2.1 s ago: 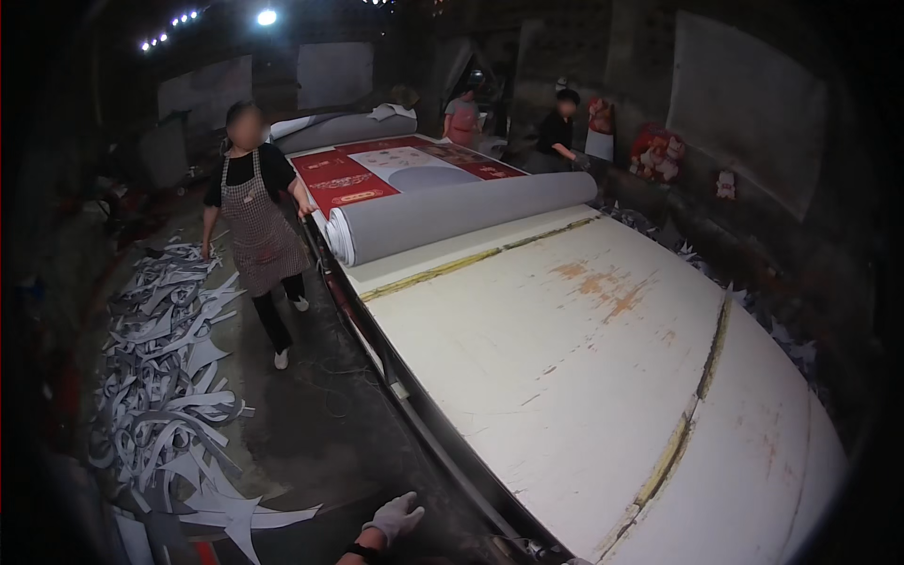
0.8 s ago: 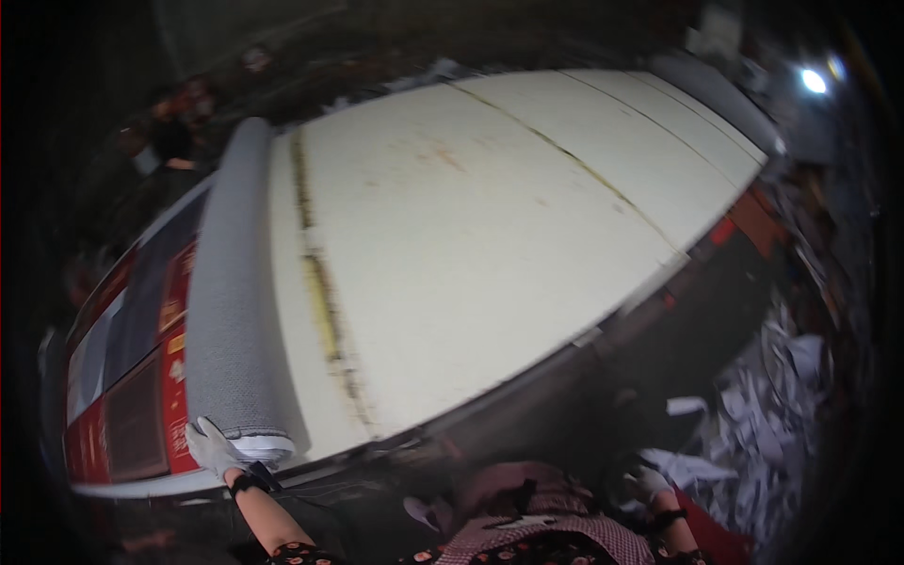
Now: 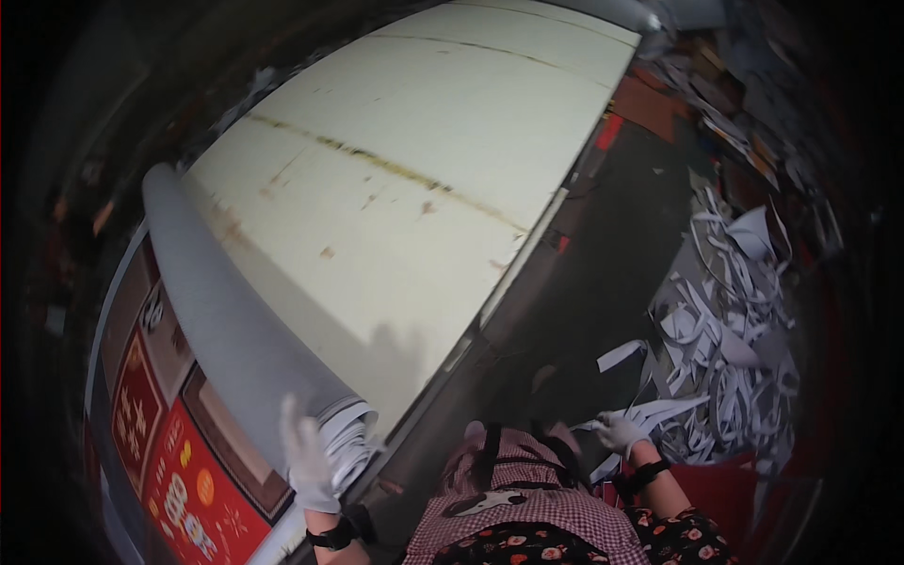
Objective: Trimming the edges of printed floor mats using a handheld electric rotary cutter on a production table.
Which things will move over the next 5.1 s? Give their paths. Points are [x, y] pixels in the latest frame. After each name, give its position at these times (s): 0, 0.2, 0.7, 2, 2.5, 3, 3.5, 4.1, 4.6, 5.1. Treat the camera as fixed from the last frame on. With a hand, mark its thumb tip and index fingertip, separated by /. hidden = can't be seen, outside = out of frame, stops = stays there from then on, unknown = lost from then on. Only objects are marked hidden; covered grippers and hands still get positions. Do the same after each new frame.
grey-backed roll of printed mats: [233, 332] [276, 270] [426, 113] [594, 16] stops
yellow electric rotary cutter: hidden hidden [604, 107] [604, 107] [615, 94] [627, 81] [637, 69] [663, 41] [641, 38] [633, 39]
left hand: [284, 424]/[270, 410] [284, 361]/[269, 350] [483, 163]/[472, 176] [583, 102]/[567, 106] [595, 85]/[577, 78] [602, 78]/[589, 73] [596, 85]/[584, 80] [612, 71]/[597, 68] [623, 63]/[612, 57] [620, 58]/[618, 56]
right hand: [592, 427]/[594, 424] [622, 394]/[624, 397] [686, 300]/[684, 309] [685, 130]/[687, 137] [635, 105]/[632, 108] [566, 45]/[563, 42] [638, 75]/[637, 78] [671, 52]/[667, 56] [652, 49]/[645, 49] [646, 51]/[640, 50]

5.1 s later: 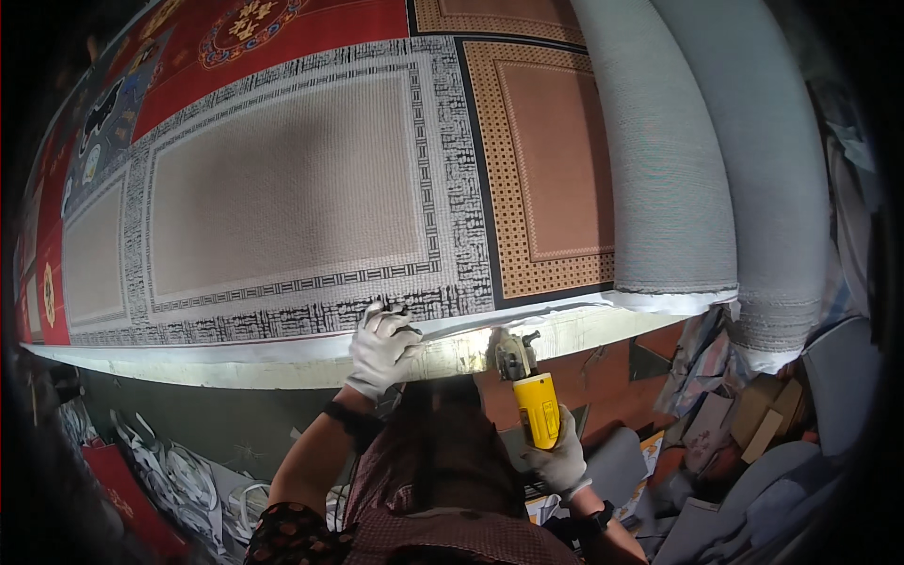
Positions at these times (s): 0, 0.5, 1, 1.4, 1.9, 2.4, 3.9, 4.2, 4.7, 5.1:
yellow electric rotary cutter: [531, 395] [520, 360] [510, 327] [501, 286] [493, 226] [483, 158] [462, 54] [462, 48] [462, 44] [472, 48]
left hand: [417, 349]/[412, 340] [421, 355]/[412, 345] [417, 354]/[408, 347] [419, 350]/[407, 348] [365, 269]/[351, 236] [343, 158]/[313, 139] [343, 173]/[313, 151] [342, 177]/[314, 151] stops
right hand: [520, 445]/[552, 403] [510, 428]/[547, 384] [502, 401]/[541, 358] [495, 360]/[528, 321] [488, 301]/[518, 265] [482, 244]/[518, 208] [459, 122]/[479, 98] [461, 113]/[479, 93] [460, 106]/[478, 88] [471, 108]/[484, 92]

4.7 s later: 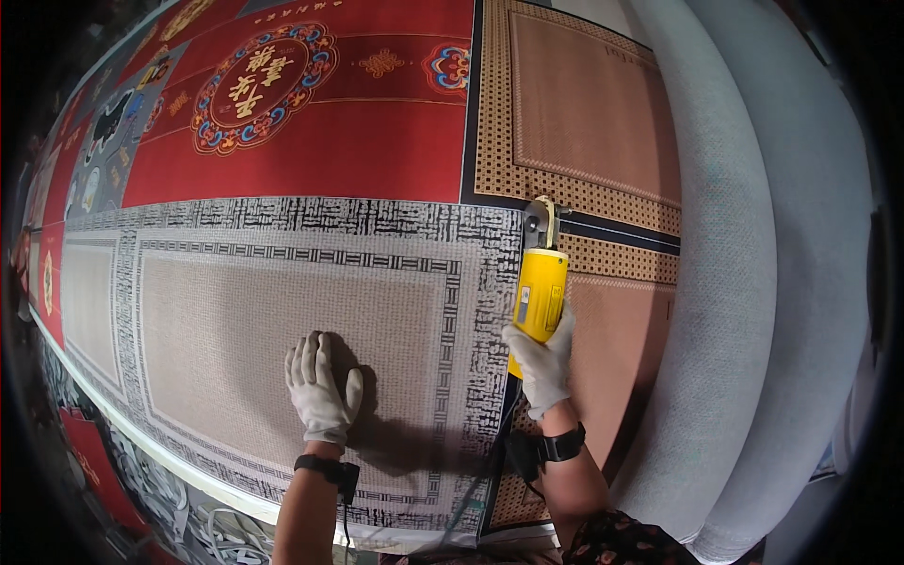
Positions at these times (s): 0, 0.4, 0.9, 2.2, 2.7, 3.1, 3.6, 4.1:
yellow electric rotary cutter: [540, 282] [544, 287] [556, 281] [578, 244] [576, 222] [562, 210] [560, 204] [532, 196]
black power cord with green tape: [473, 497] [473, 497] [473, 497] [473, 497] [473, 497] [540, 431] [519, 430] [423, 359]
left hand: [353, 373]/[320, 336] [350, 374]/[318, 337] [344, 377]/[317, 339] [352, 377]/[320, 339] [361, 377]/[323, 337] [503, 517]/[487, 466] [318, 561]/[314, 560] [205, 400]/[199, 389]
right hand: [508, 330]/[538, 299] [521, 337]/[543, 299] [550, 333]/[558, 290] [595, 294]/[589, 241] [605, 275]/[593, 213] [608, 257]/[587, 191] [613, 241]/[581, 176] [583, 232]/[552, 167]

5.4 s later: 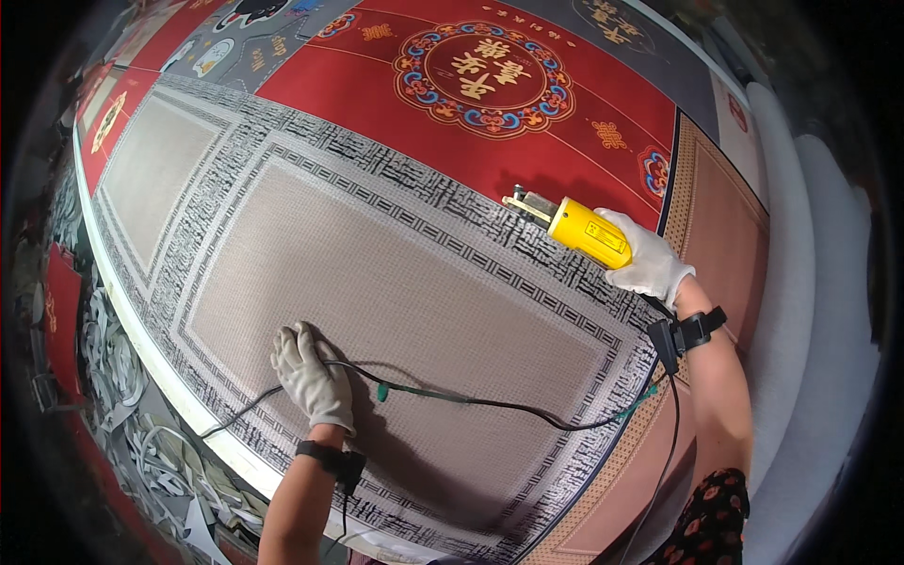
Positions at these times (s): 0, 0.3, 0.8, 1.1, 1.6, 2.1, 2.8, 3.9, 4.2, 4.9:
yellow electric rotary cutter: [576, 229] [533, 202] [462, 156] [417, 136] [357, 109] [315, 99] [271, 84] [242, 77] [238, 80] [213, 74]
black power cord with green tape: [473, 401] [444, 403] [367, 400] [255, 291] [221, 244] [194, 219] [145, 189] [141, 148] [139, 145] [127, 141]
left hand: [318, 345]/[298, 326] [324, 345]/[303, 325] [349, 361]/[335, 334] [203, 242]/[202, 231] [195, 210]/[187, 196] [198, 215]/[189, 201] [203, 217]/[199, 197] [156, 167]/[160, 157] stops
right hand: [610, 276]/[602, 213] [568, 249]/[559, 187] [495, 200]/[489, 140] [444, 172]/[445, 117] [374, 136]/[380, 92] [330, 122]/[337, 83] [277, 101]/[287, 69] [237, 89]/[254, 62] [235, 91]/[252, 65] [212, 84]/[225, 61]

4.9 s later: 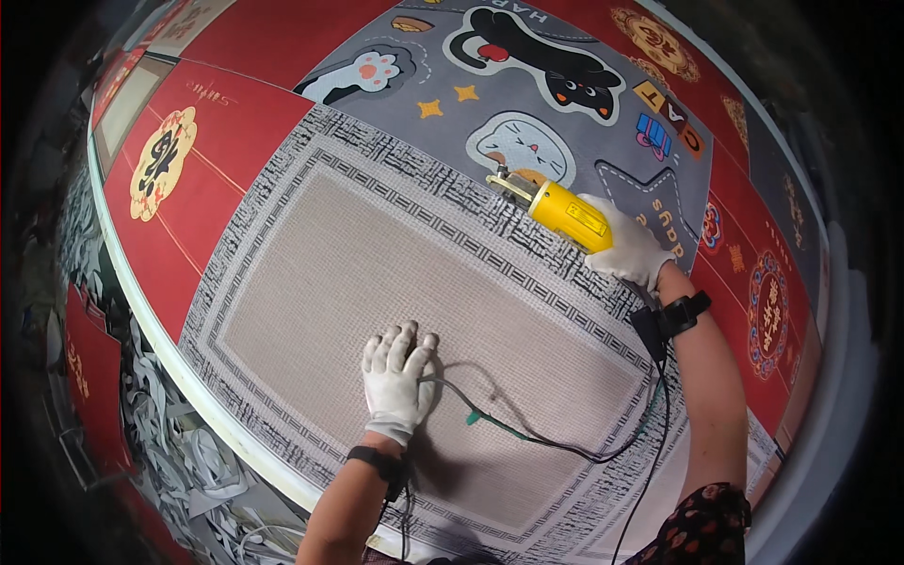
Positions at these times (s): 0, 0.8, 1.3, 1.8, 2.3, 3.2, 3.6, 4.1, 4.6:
yellow electric rotary cutter: [558, 212] [474, 147] [433, 128] [398, 115] [354, 99] [298, 72] [281, 69] [259, 67] [243, 62]
black power cord with green tape: [537, 439] [393, 318] [350, 282] [340, 283] [330, 282] [246, 242] [226, 170] [213, 175] [200, 165]
left hand: [427, 363]/[430, 344] [293, 240]/[293, 235] [253, 222]/[256, 199] [255, 229]/[259, 203] [256, 229]/[261, 206] [238, 235]/[250, 215] [185, 158]/[187, 144] stops
right hand: [591, 258]/[584, 198] [507, 188]/[496, 128] [462, 166]/[455, 114] [417, 149]/[422, 104] [374, 125]/[379, 83] [301, 90]/[314, 59] [280, 86]/[295, 57] [261, 78]/[275, 52] [245, 74]/[256, 48]

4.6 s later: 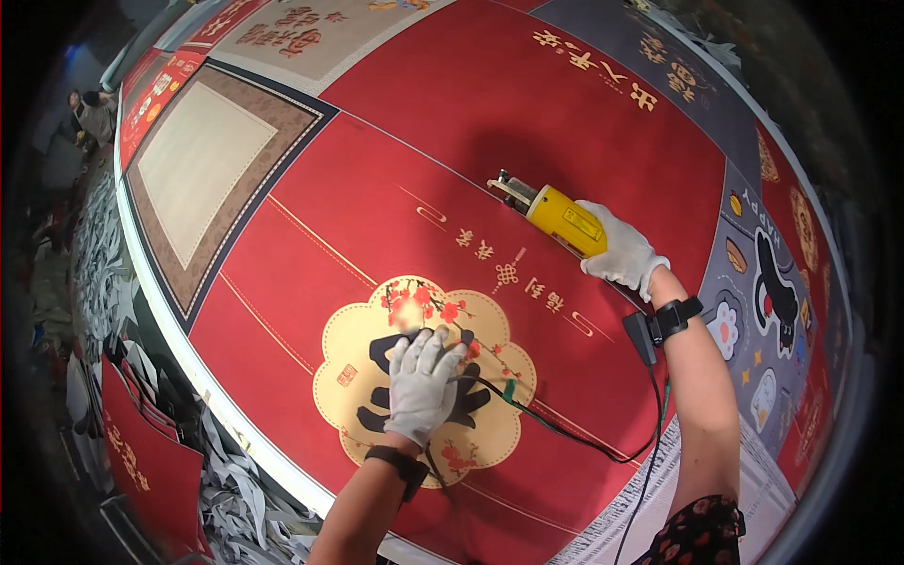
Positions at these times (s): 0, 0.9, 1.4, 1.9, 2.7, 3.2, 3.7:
yellow electric rotary cutter: [557, 219] [495, 166] [446, 143] [406, 123] [346, 96] [325, 84] [303, 76]
black power cord with green tape: [565, 432] [422, 316] [365, 280] [353, 281] [318, 265] [277, 245] [248, 175]
left hand: [449, 374]/[462, 349] [322, 276]/[335, 253] [268, 229]/[278, 204] [273, 232]/[280, 207] [278, 237]/[283, 208] [268, 235]/[278, 217] [205, 168]/[209, 148]
right hand: [588, 265]/[582, 203] [521, 206]/[520, 152] [467, 177]/[470, 131] [424, 153]/[428, 111] [357, 119]/[366, 86] [331, 102]/[344, 71] [306, 93]/[320, 65]

